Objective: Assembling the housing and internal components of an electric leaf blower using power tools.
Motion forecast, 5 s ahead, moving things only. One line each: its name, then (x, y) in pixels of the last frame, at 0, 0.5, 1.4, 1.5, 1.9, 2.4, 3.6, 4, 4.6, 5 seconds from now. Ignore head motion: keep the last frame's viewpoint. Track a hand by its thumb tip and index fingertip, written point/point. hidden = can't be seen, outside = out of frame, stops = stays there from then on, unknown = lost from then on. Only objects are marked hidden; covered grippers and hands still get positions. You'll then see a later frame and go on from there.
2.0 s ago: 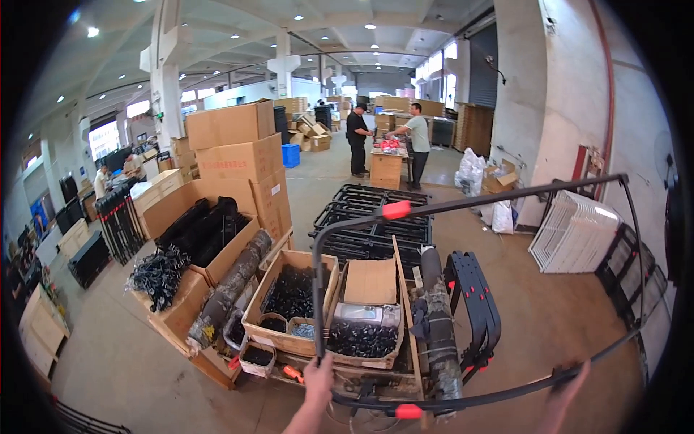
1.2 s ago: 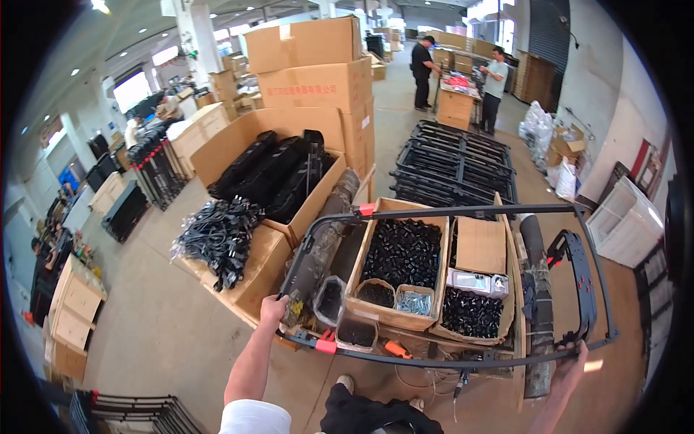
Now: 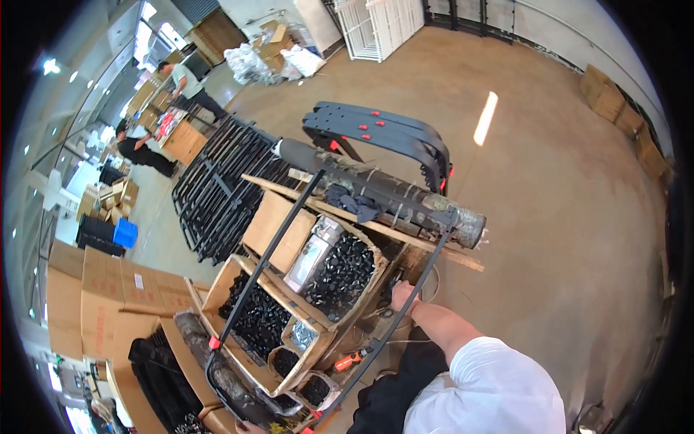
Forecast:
black U-shaped tube frame with red clips: (260, 267) (246, 285) stops
black pneumatic drill with air hose: (397, 286) (455, 268) (453, 207) (452, 207) (450, 210) (393, 180) (273, 142) (276, 141) (228, 169) (229, 374)
left hand: (238, 428)/(233, 427) (352, 266)/(356, 258) (450, 195)/(454, 199) (449, 197)/(453, 201) (451, 195)/(456, 198) (402, 162)/(410, 167) (274, 134)/(283, 135) (275, 134)/(281, 137) (247, 255)/(263, 249) (237, 357)/(255, 353)
right hand: (385, 303)/(389, 290) (458, 284)/(468, 281) (446, 229)/(457, 220) (446, 229)/(458, 224) (453, 236)/(459, 239) (401, 207)/(411, 202) (290, 156)/(301, 159) (292, 162)/(298, 165) (250, 180)/(253, 170) (275, 375)/(250, 358)

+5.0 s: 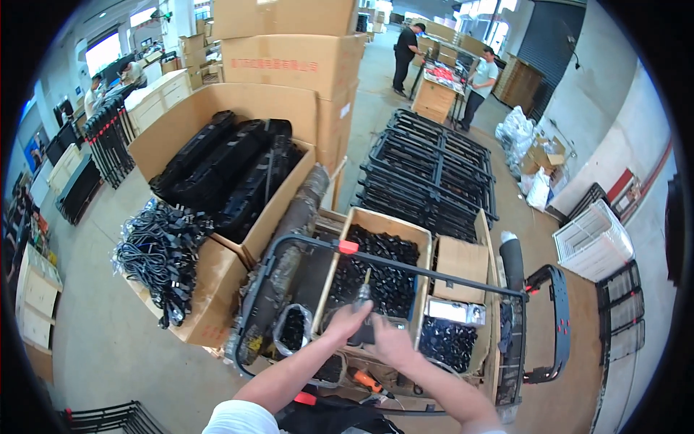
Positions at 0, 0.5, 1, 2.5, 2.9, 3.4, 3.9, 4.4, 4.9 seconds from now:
black pneumatic drill with air hose: (363, 305) (330, 293) (331, 289) (333, 293) (340, 292) stops
left hand: (372, 301)/(370, 312) (333, 282)/(324, 291) (333, 279)/(324, 286) (340, 289)/(320, 289) (347, 288)/(327, 289) stops
right hand: (369, 345)/(380, 317) (330, 318)/(342, 296) (329, 315)/(343, 293) (331, 324)/(341, 304) (339, 322)/(352, 300) (341, 320)/(354, 295) (342, 317)/(356, 289) (342, 316)/(348, 297) (342, 321)/(348, 302)

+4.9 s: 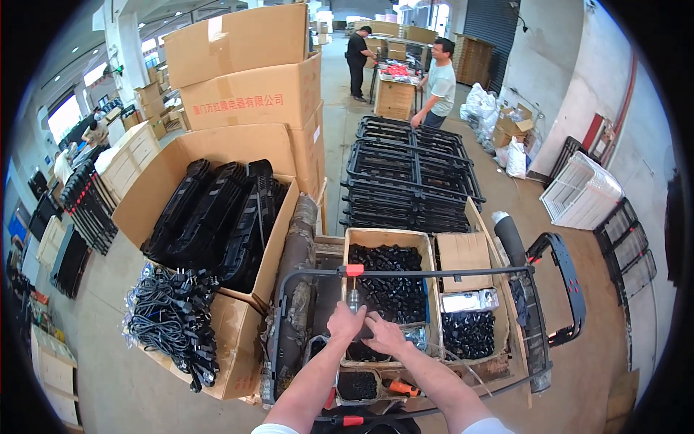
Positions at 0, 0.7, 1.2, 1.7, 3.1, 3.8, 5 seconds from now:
black pneumatic drill with air hose: (356, 311) (374, 367) outside outside outside outside outside
left hand: (366, 308)/(344, 310) (381, 361)/(376, 362) outside outside (339, 431)/(333, 431) outside (353, 431)/(348, 433)
right hand: (365, 341)/(366, 322) (381, 398)/(385, 375) outside outside outside outside outside

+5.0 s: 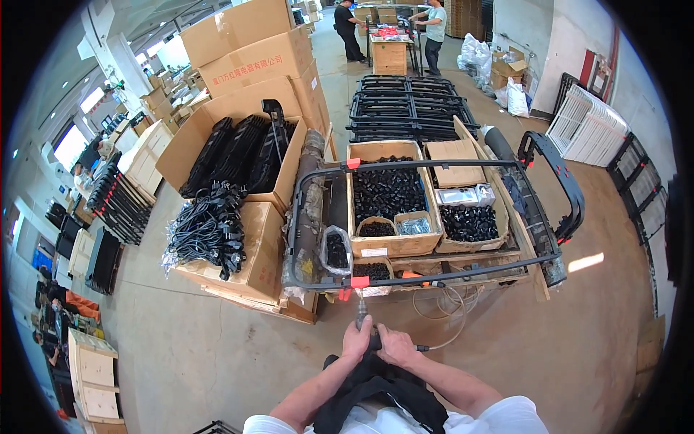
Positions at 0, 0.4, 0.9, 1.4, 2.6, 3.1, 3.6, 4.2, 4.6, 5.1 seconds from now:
black pneumatic drill with air hose: (368, 330) (369, 326) (366, 324) (365, 329) (496, 271) stops
small black plastic end cap: hidden hidden hidden hidden hidden hidden hidden hidden (533, 263) (557, 264)
left hand: (368, 317)/(366, 327) (368, 313)/(365, 324) (369, 313)/(365, 322) (367, 319)/(365, 328) (461, 235)/(458, 233) (451, 234)/(451, 228) (464, 234)/(458, 238) (507, 159)/(506, 156) stops
right hand: (379, 350)/(380, 328) (379, 345)/(381, 323) (375, 348)/(375, 329) (375, 353)/(375, 335) (489, 288)/(501, 275) (502, 294)/(502, 296) (473, 254)/(473, 256) (509, 238)/(506, 233) (531, 266)/(530, 259) (555, 269)/(558, 262)

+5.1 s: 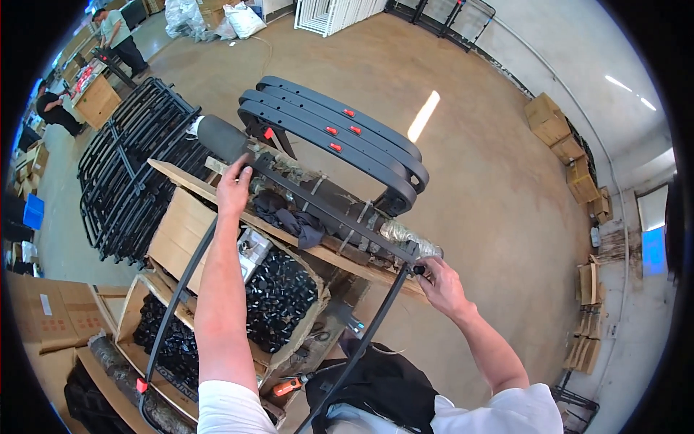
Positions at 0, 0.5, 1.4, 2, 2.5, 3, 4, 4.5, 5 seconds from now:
black U-shaped tube frame with red clips: (186, 278) (185, 284) (185, 288) (184, 295) (189, 290) (189, 291) (184, 297) (184, 296) (190, 297)
left hand: (246, 169)/(243, 159) (242, 170)/(248, 158) (254, 172)/(248, 160) (252, 171)/(250, 160) (257, 168)/(251, 161) (255, 170)/(251, 159) (254, 167)/(230, 150) (247, 172)/(248, 153) (269, 402)/(266, 397)
right hand: (420, 279)/(418, 264) (413, 279)/(412, 266) (408, 275)/(425, 264) (409, 274)/(425, 260) (430, 273)/(433, 270) (417, 276)/(424, 263) (409, 267)/(426, 265) (402, 268)/(418, 266) (253, 160)/(248, 157)

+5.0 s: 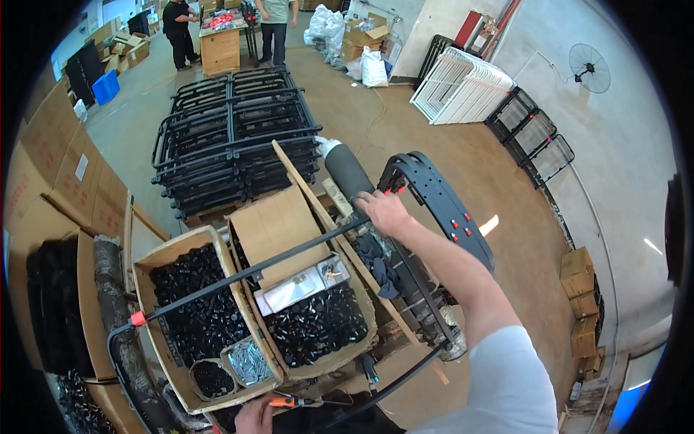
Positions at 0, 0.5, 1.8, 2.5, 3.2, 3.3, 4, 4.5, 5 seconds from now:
black U-shaped tube frame with red clips: (233, 279) (227, 282) (217, 281) (226, 271) (225, 272) (227, 270) (223, 270) (213, 285) (213, 285)
left hand: (273, 407)/(270, 403) outside (281, 426)/(280, 428) (281, 424)/(279, 424) (280, 424)/(277, 425) (281, 424)/(278, 422) (280, 422)/(278, 423) outside (79, 416)/(86, 420)
right hand: (375, 209)/(370, 203) (375, 214)/(377, 214) (367, 204)/(384, 202) (380, 211)/(387, 204) (366, 202)/(378, 196) (366, 202)/(378, 195) (366, 201)/(373, 198) (360, 251)/(373, 240) (352, 387)/(368, 372)

